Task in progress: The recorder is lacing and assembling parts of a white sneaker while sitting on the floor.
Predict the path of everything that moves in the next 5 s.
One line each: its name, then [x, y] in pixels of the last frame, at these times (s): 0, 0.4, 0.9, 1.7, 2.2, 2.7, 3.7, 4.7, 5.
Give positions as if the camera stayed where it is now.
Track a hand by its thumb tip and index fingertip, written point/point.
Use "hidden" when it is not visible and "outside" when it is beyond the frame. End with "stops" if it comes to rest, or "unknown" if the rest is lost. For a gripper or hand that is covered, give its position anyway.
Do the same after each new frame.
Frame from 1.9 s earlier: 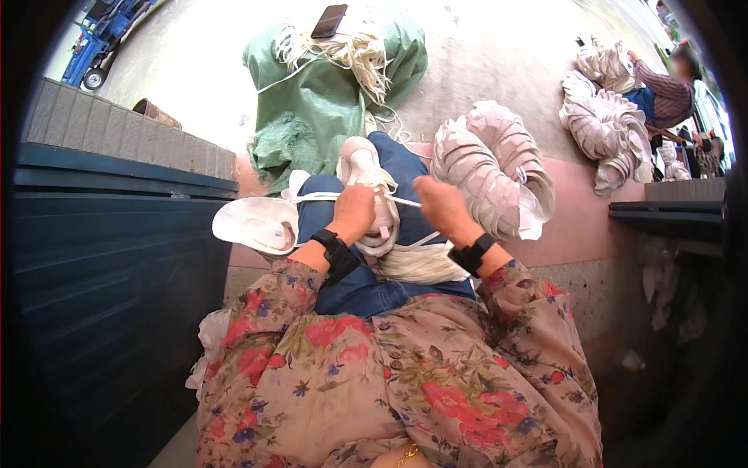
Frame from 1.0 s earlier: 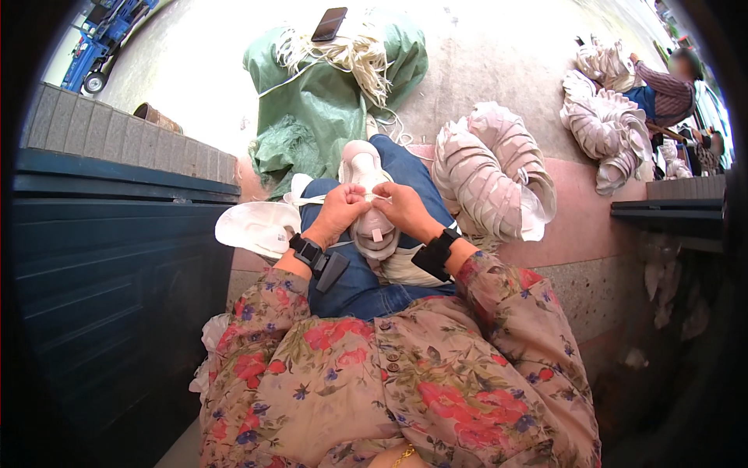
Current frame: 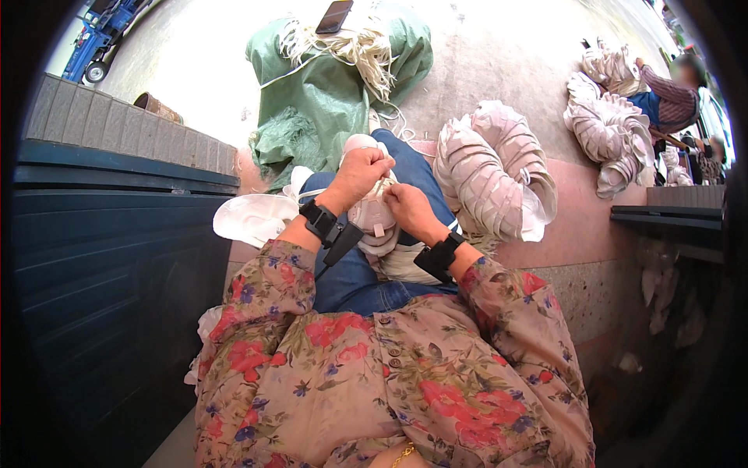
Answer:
flat cream shoelace: [383, 185] [384, 183] [364, 188] [368, 190] [370, 191] [374, 199] stops
left hand: [392, 163]/[385, 173] [392, 165]/[388, 172] [354, 195]/[354, 175] [302, 176]/[301, 171] [343, 166]/[344, 171] [356, 192]/[354, 187] [232, 206]/[238, 204] [213, 166]/[229, 170] [197, 149]/[206, 144]
right hand: [388, 199]/[387, 201] [381, 197]/[378, 200] [373, 200]/[375, 194] [428, 159]/[418, 165] [482, 168]/[474, 164] [590, 213]/[588, 208] [576, 184]/[571, 179] [402, 204]/[402, 204] [400, 202]/[398, 201]

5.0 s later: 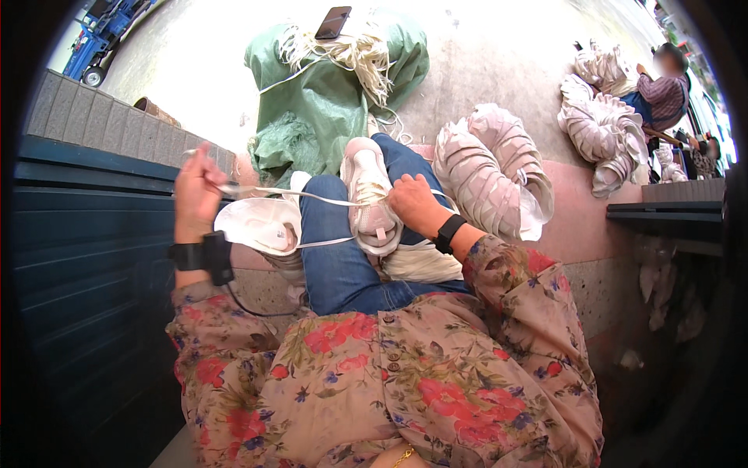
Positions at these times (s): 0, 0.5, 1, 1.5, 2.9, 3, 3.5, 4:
left hand: [200, 149]/[209, 145] [357, 210]/[357, 207] [346, 209]/[345, 216] [352, 204]/[349, 207] [344, 196]/[352, 186] [343, 200]/[351, 194] [344, 204]/[340, 208] [351, 203]/[347, 209]
right hand: [401, 202]/[399, 202] [397, 208]/[396, 206] [413, 203]/[416, 202] [407, 200]/[405, 196] [390, 206]/[390, 203] [395, 183]/[392, 183] [385, 203]/[378, 204] [367, 205]/[366, 204]

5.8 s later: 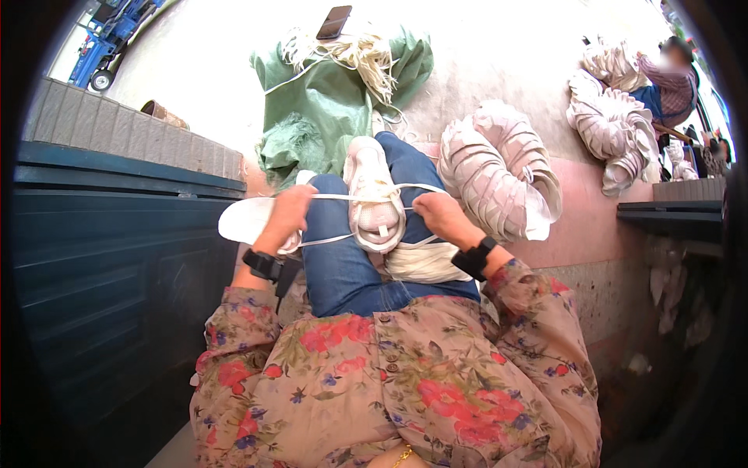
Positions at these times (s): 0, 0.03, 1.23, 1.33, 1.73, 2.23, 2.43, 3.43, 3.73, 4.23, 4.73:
white and pink sneaker upper: [251, 221] [251, 221] [251, 221] [251, 221] [251, 221] [251, 221] [251, 221] [262, 217] [239, 204] [253, 187] [265, 203]
nested stack of white sneaker uppers: hidden hidden hidden hidden hidden hidden hidden [284, 256] [284, 256] [284, 256] [259, 217]
white bundling cord: [327, 240] [327, 240] hidden hidden hidden hidden hidden [329, 235] [315, 233] [407, 227] [410, 225]
left hand: [313, 190]/[315, 196] [326, 197]/[328, 204] [358, 213]/[358, 211] [358, 210]/[351, 208] [359, 216]/[359, 211] [366, 205]/[365, 196] [375, 166]/[371, 164] [227, 218]/[223, 209] [209, 197]/[194, 176] [287, 195]/[278, 168] [296, 225]/[297, 216]
right hand: [420, 205]/[422, 207] [417, 206]/[420, 209] [404, 202]/[407, 203] [403, 206]/[408, 206] [404, 206]/[400, 201] [393, 201]/[395, 198] [381, 173]/[385, 174] [442, 215]/[443, 214] [535, 160]/[530, 157] [297, 236]/[301, 225] [299, 228]/[301, 225]

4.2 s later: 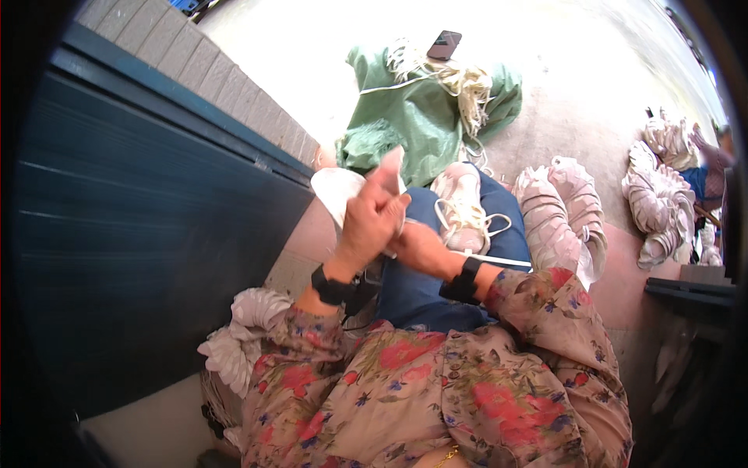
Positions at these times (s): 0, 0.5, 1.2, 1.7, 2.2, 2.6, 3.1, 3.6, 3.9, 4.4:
white and pink sneaker upper: [386, 187] [377, 205] [485, 228] [469, 228] [463, 221] stops
flat cream shoelace: hidden hidden hidden hidden [509, 234] [499, 234] [493, 206] [471, 165] [470, 167] [456, 213]
nested stack of white sneaker uppers: [339, 197] [334, 215] [335, 260] [335, 260] [335, 260] [328, 240] [352, 184] [355, 192] [358, 184] [356, 190]
white bundling cord: [491, 260] [494, 258] [401, 259] [413, 272] [413, 254] [413, 254] [413, 254] [413, 254] [413, 254] hidden
left hand: [398, 203]/[397, 175] [369, 232]/[370, 224] [451, 281]/[464, 263] [446, 279]/[456, 272] [403, 258]/[409, 241] [309, 247]/[301, 241] [338, 187]/[319, 166] [344, 205]/[329, 186] [352, 208]/[334, 186] [459, 198]/[469, 211]
right hand: [385, 244]/[389, 235] [388, 237]/[387, 234] [513, 221]/[504, 228] [496, 241]/[498, 242] [483, 240]/[490, 237] [479, 246]/[484, 248] [486, 203]/[476, 205] [461, 172]/[463, 182] [464, 167]/[470, 175] [451, 238]/[449, 247]

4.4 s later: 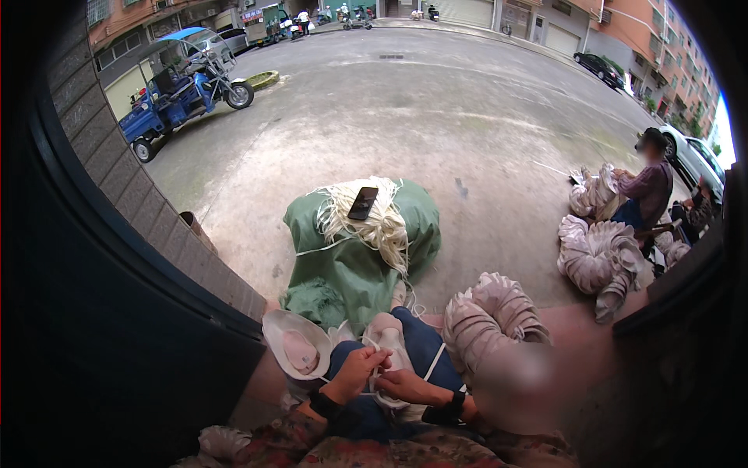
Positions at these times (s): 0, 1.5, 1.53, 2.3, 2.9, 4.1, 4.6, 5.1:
flat cream shoelace: [379, 360] [393, 350] [393, 351] [392, 349] [390, 349] [392, 350] [404, 349] [390, 352]
left hand: [378, 349]/[391, 357] [390, 355]/[381, 352] [390, 354]/[382, 352] [390, 352]/[383, 352] [389, 351]/[381, 351] [273, 316]/[273, 316] [135, 306]/[137, 309] [371, 363]/[371, 361]
right hand: [377, 380]/[379, 387] [402, 353]/[405, 354] [402, 353]/[405, 354] [401, 351]/[404, 352] [397, 353]/[399, 355] [442, 354]/[442, 350] [651, 285]/[650, 269] [416, 366]/[416, 368]

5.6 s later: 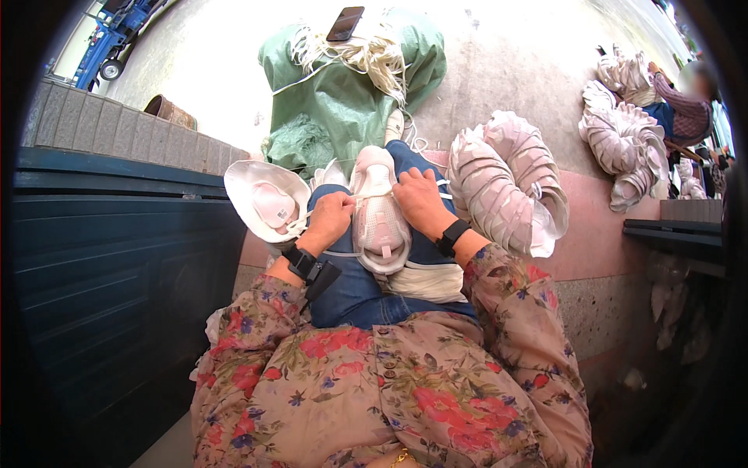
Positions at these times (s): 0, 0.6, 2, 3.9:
left hand: [352, 205]/[351, 204] [357, 193]/[353, 194] [363, 207]/[368, 204] [385, 212]/[385, 212]
right hand: [401, 196]/[401, 197] [402, 197]/[402, 197] [398, 211]/[396, 209] [397, 207]/[388, 202]

